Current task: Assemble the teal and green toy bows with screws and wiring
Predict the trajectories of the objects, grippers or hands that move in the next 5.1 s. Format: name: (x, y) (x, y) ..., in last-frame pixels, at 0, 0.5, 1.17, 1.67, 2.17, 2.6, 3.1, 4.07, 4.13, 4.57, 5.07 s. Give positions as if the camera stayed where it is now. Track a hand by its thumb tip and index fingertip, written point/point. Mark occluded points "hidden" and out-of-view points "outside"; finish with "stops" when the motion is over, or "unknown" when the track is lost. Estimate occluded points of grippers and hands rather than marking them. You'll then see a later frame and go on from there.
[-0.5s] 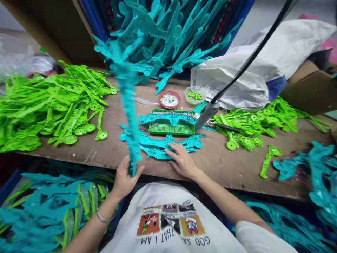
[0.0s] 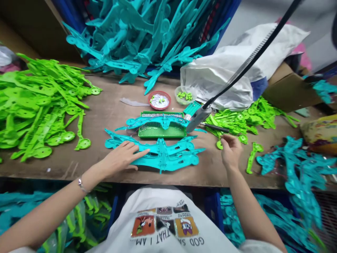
teal bow half: hidden hidden (142, 61) (131, 30) (156, 44) (125, 23) (123, 129) (143, 146) (150, 147) (239, 170) (162, 148)
left hand: (134, 163)/(147, 152) (133, 151)/(138, 139) (146, 65)/(143, 61) (138, 46)/(131, 43) (155, 47)/(148, 44) (116, 3)/(114, 21) (86, 149)/(96, 140) (144, 152)/(148, 155) (148, 154)/(152, 157) (187, 170)/(193, 165) unknown
right hand: (221, 138)/(222, 136) (201, 96)/(199, 96) (183, 64)/(188, 56) (161, 67)/(163, 68) (160, 46)/(165, 44) (186, 56)/(186, 51) (159, 164)/(156, 134) (178, 152)/(180, 156) (179, 155)/(178, 157) (190, 162)/(190, 147) (179, 163)/(166, 156)

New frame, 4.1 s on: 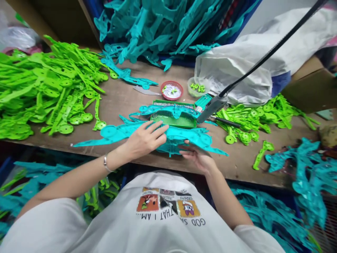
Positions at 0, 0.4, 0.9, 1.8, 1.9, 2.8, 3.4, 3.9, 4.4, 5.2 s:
teal bow half: (161, 134) (251, 159) (174, 134) (171, 143) (171, 143) hidden hidden hidden hidden hidden
teal bow half: (125, 74) (125, 74) (125, 74) (129, 78) (129, 73) (168, 135) stops
teal bow half: hidden hidden hidden hidden hidden hidden (134, 35) (122, 46) (99, 69) (158, 132)
left hand: (162, 137)/(164, 140) (202, 151)/(207, 147) unknown
right hand: (190, 142)/(188, 144) (203, 147)/(204, 133) (193, 146)/(182, 137) unknown

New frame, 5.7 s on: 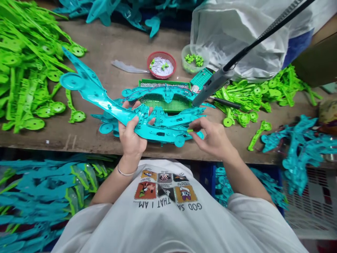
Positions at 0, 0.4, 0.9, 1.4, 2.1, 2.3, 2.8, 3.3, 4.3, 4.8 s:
teal bow half: (137, 123) (137, 121) (142, 118) (148, 117) (157, 120) (161, 122) (166, 137) (168, 139) (101, 97) (117, 69)
small green peg: (190, 131) (189, 132) (184, 136) (194, 136) (197, 138) (209, 141) (207, 165) (204, 170) (182, 107) (167, 66)
small green peg: hidden hidden hidden hidden hidden (199, 51) (183, 104) (144, 88) hidden hidden
left hand: (141, 116)/(127, 99) (139, 115)/(127, 98) (141, 112)/(132, 94) (148, 111)/(136, 96) (149, 115)/(144, 101) (153, 114)/(145, 101) (163, 131)/(164, 125) (167, 139)/(168, 130) (87, 81)/(81, 74) unknown
right hand: (191, 132)/(190, 130) (192, 133)/(192, 132) (188, 137)/(188, 138) (228, 86)/(223, 85) (191, 62)/(188, 62) (196, 59)/(195, 58) (199, 111)/(190, 102) (153, 91)/(148, 92) unknown

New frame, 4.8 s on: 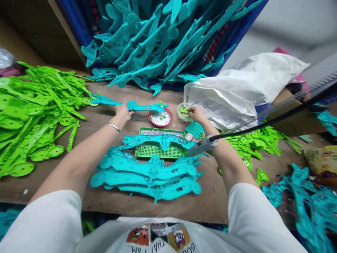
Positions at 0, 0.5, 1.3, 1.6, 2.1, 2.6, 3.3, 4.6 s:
teal bow half: (154, 183) (154, 183) (157, 173) (155, 175) (156, 179) (157, 181) (160, 187) (157, 188)
teal bow half: (123, 123) (133, 107) stops
small green peg: (165, 121) (159, 99) stops
small green peg: hidden hidden (206, 155) (198, 166) (196, 180) (207, 182) (211, 190) hidden
right hand: (191, 113)/(187, 112) (184, 113)/(186, 113) (206, 158)/(206, 153) (199, 168)/(196, 163) (197, 179)/(193, 177) (197, 116)/(193, 114) (207, 123)/(205, 121) (117, 181)/(115, 179)

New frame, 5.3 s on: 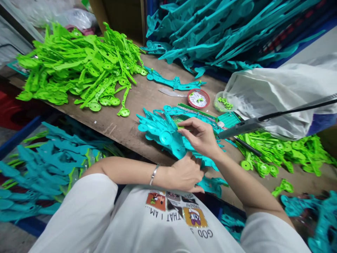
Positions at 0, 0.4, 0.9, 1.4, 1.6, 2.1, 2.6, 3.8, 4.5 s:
teal bow half: (189, 156) (188, 157) (189, 169) (153, 96) (166, 77) (169, 79) (171, 83) stops
small green peg: hidden hidden hidden hidden (202, 72) (196, 79) stops
small green peg: (180, 129) (179, 133) hidden hidden hidden (153, 69) stops
small green peg: hidden hidden hidden hidden hidden hidden hidden (225, 149) (218, 151)
left hand: (206, 192)/(203, 167) (205, 193)/(199, 172) (208, 202)/(207, 177) (157, 104)/(161, 82) (170, 81)/(169, 70) (177, 83)/(173, 73) (185, 155)/(188, 135) (187, 158)/(191, 144) (188, 155)/(193, 146)
right hand: (178, 129)/(178, 127) (178, 135)/(178, 132) (177, 140)/(172, 135) outside (247, 106)/(244, 105) (225, 103)/(224, 103) (244, 133)/(244, 132) (227, 152)/(223, 151) (219, 151)/(216, 153)

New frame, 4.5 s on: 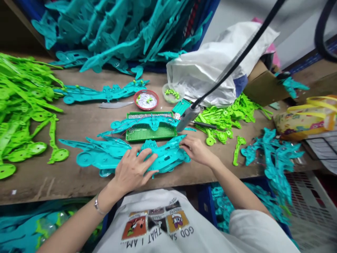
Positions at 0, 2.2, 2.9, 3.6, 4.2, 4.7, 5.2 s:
teal bow half: (149, 156) (150, 163) (148, 166) (157, 175) (122, 171) (104, 91) (108, 90)
small green peg: (181, 145) hidden hidden hidden (178, 154) (133, 77) (134, 78)
small green peg: hidden (161, 152) (108, 157) (117, 162) (13, 158) hidden hidden
left hand: (154, 166)/(155, 154) (173, 186)/(174, 165) (176, 190)/(169, 179) (177, 193)/(174, 194) (138, 186)/(140, 162) (115, 97)/(116, 89) (117, 105)/(117, 96)
right hand: (181, 145)/(180, 147) (168, 154)/(155, 151) (113, 156)/(107, 154) (123, 161)/(117, 162) (161, 157)/(154, 143) (196, 91)/(195, 91) (171, 95)/(167, 94)

